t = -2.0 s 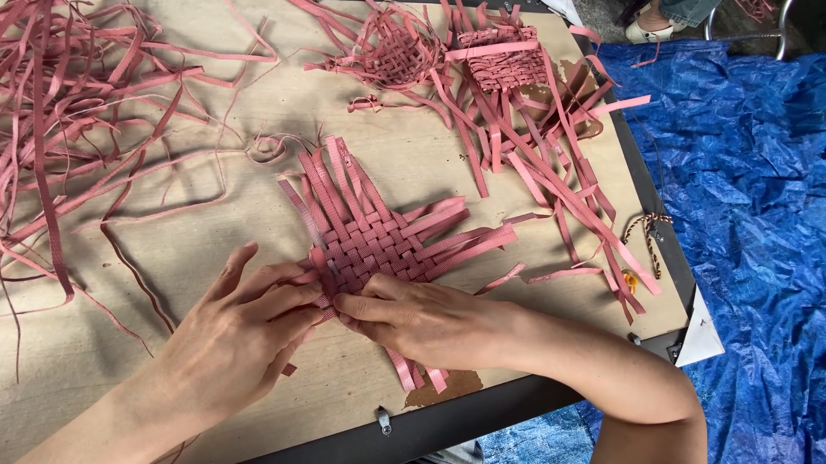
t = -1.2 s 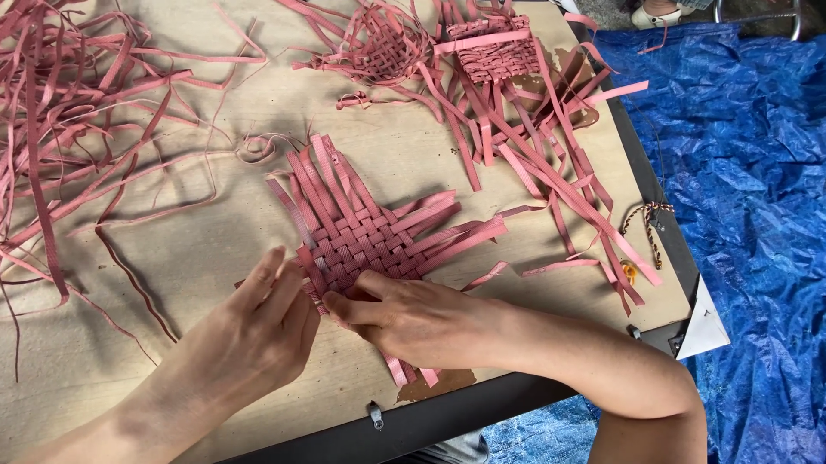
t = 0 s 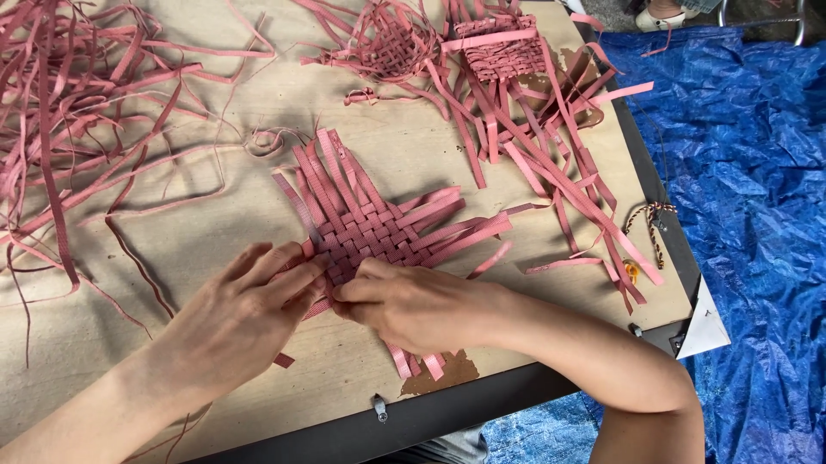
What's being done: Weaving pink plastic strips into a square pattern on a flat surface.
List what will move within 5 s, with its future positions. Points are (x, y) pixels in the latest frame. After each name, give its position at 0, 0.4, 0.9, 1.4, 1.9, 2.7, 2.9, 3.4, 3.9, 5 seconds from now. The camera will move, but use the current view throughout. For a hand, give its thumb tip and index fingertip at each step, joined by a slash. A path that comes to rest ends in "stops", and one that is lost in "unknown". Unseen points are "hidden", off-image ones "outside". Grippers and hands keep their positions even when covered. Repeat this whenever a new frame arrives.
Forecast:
left hand: (308, 304)/(305, 294) (302, 300)/(325, 277) (298, 269)/(306, 248) (311, 259)/(314, 251) (298, 262)/(314, 250) (270, 275)/(307, 279) (304, 274)/(302, 280) (312, 269)/(310, 270) (301, 256)/(292, 276) (284, 289)/(289, 282)
right hand: (368, 314)/(333, 307) (340, 305)/(322, 287) (341, 311)/(324, 270) (340, 308)/(322, 273) (338, 306)/(318, 279) (337, 308)/(348, 298) (338, 307)/(344, 296) (331, 309)/(324, 282) (338, 303)/(343, 288) (337, 313)/(346, 290)

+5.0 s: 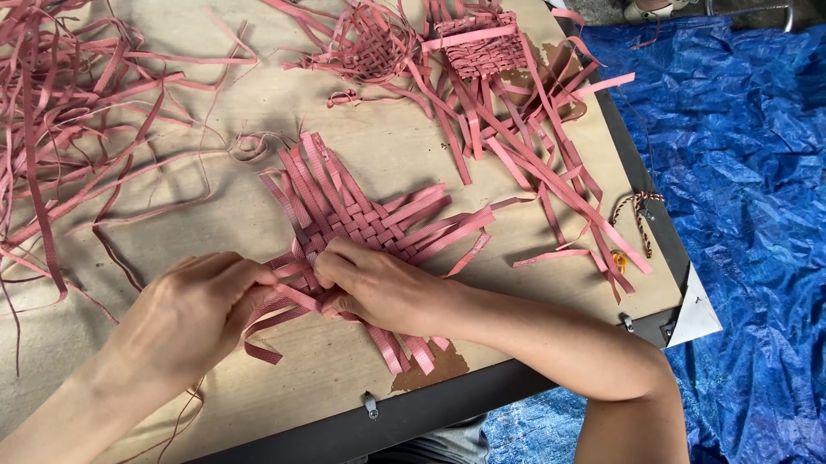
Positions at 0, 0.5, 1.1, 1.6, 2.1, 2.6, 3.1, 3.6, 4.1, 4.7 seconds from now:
left hand: (271, 290)/(276, 284) (248, 277)/(293, 271) (300, 259)/(304, 261) (287, 277)/(270, 286) (294, 316)/(310, 296) (304, 306)/(308, 288) (289, 303)/(309, 259) (277, 273)/(314, 250) (293, 253)/(304, 233) (295, 245)/(292, 232)
right hand: (326, 313)/(333, 290) (324, 312)/(332, 292) (323, 307)/(318, 284) (326, 310)/(307, 274) (331, 305)/(317, 281) (314, 292)/(319, 301) (331, 302)/(333, 299) (322, 300)/(328, 295) (328, 298)/(319, 291) (318, 306)/(302, 281)

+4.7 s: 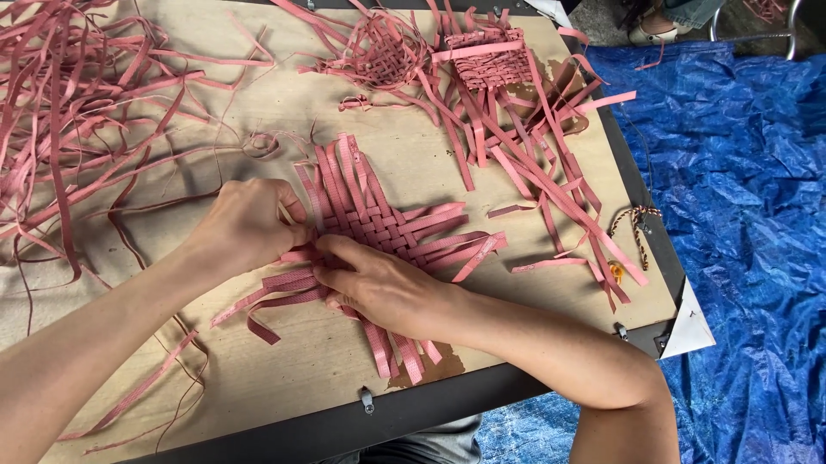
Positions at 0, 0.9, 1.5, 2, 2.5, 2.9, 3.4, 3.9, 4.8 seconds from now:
left hand: (305, 239)/(302, 226) (297, 243)/(305, 235) (294, 260)/(303, 262) (292, 275)/(282, 286) (295, 280)/(293, 283) (296, 288)/(288, 293) (280, 301)/(270, 272) (286, 300)/(277, 277) (314, 289)/(311, 301)
right hand: (325, 296)/(311, 272) (327, 300)/(321, 283) (326, 298)/(317, 281) (320, 297)/(315, 278) (322, 300)/(295, 235) (315, 294)/(289, 256) (327, 305)/(308, 267) (332, 301)/(309, 261) (310, 266)/(294, 255)

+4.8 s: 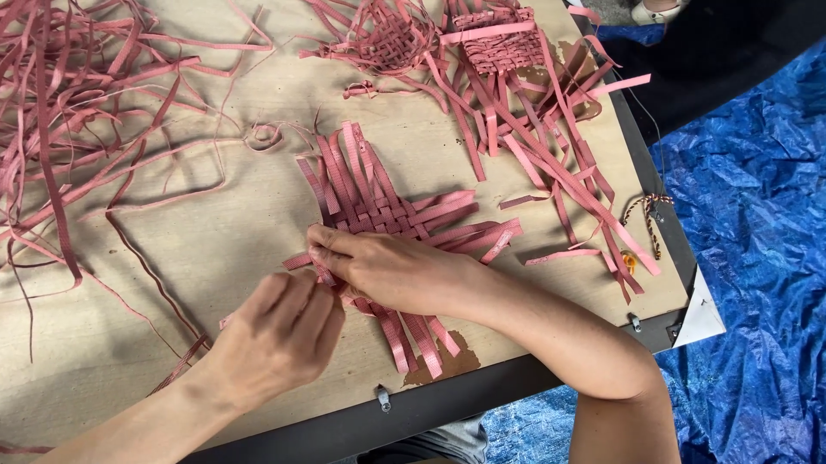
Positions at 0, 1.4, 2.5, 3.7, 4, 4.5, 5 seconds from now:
left hand: (325, 289)/(322, 302) (301, 286)/(316, 277) (307, 300)/(302, 282) (311, 291)/(311, 299) (299, 292)/(300, 281) (317, 292)/(309, 277) (299, 280)/(298, 287)
right hand: (321, 267)/(301, 253) (329, 270)/(311, 264) (320, 268)/(333, 281) (333, 281)/(331, 281) (323, 271)/(327, 276) (341, 301)/(321, 268) (349, 280)/(325, 254)

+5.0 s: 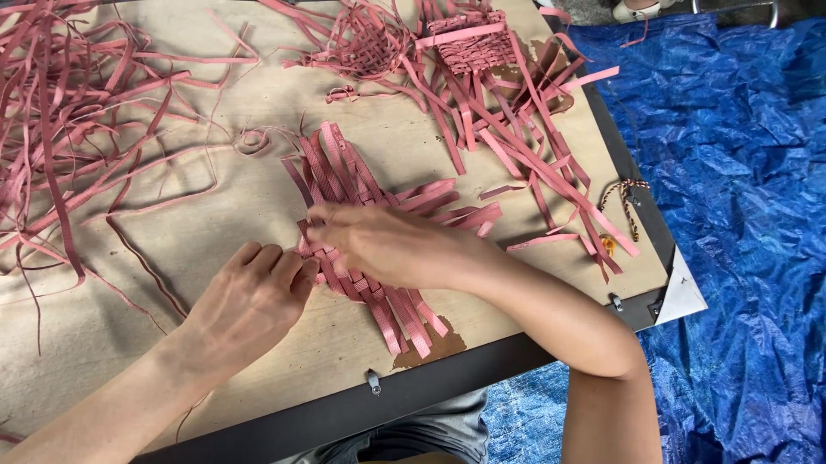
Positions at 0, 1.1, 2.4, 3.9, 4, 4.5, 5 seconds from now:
pink woven square with loose strip ends: (359, 240) (366, 247) (341, 201) (313, 231) (310, 230) (308, 236) (316, 243)
left hand: (292, 269)/(291, 276) (306, 257)/(293, 270) (289, 172)/(304, 173) (297, 176)/(296, 184) (290, 174)/(291, 177) (285, 182)/(281, 188) (303, 197)/(294, 201)
right hand: (336, 264)/(314, 241) (321, 258)/(313, 236) (276, 146)/(301, 110) (300, 164)/(310, 161) (296, 163)/(307, 169) (298, 181)/(301, 176) (310, 196)/(300, 183)

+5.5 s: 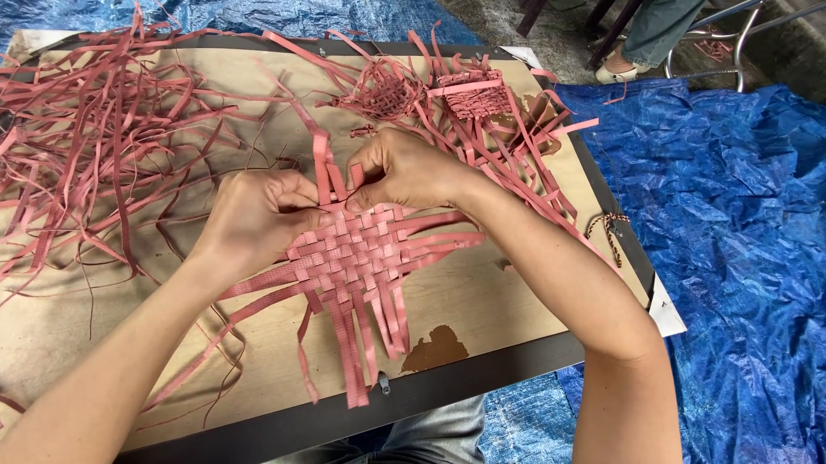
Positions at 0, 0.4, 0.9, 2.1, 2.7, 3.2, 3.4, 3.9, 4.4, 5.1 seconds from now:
pink woven square with loose strip ends: (346, 250) (343, 257) (340, 259) (346, 264) (343, 264) (343, 263) (341, 262) (342, 267) (345, 271) (350, 271)
left hand: (329, 222)/(332, 210) (334, 213)/(332, 212) (327, 214)/(325, 212) (335, 219)/(314, 234) (331, 217)/(306, 235) (327, 215)/(299, 233) (324, 215)/(310, 232) (335, 221)/(322, 234) (335, 225)/(324, 240) (340, 222)/(352, 226)
right hand: (346, 208)/(341, 200) (344, 216)/(342, 204) (343, 209)/(342, 196) (323, 131)/(336, 129) (346, 164)/(331, 65) (337, 172)/(318, 70) (328, 177)/(315, 93) (344, 135)/(348, 117) (338, 194)/(311, 157) (351, 205)/(304, 180)

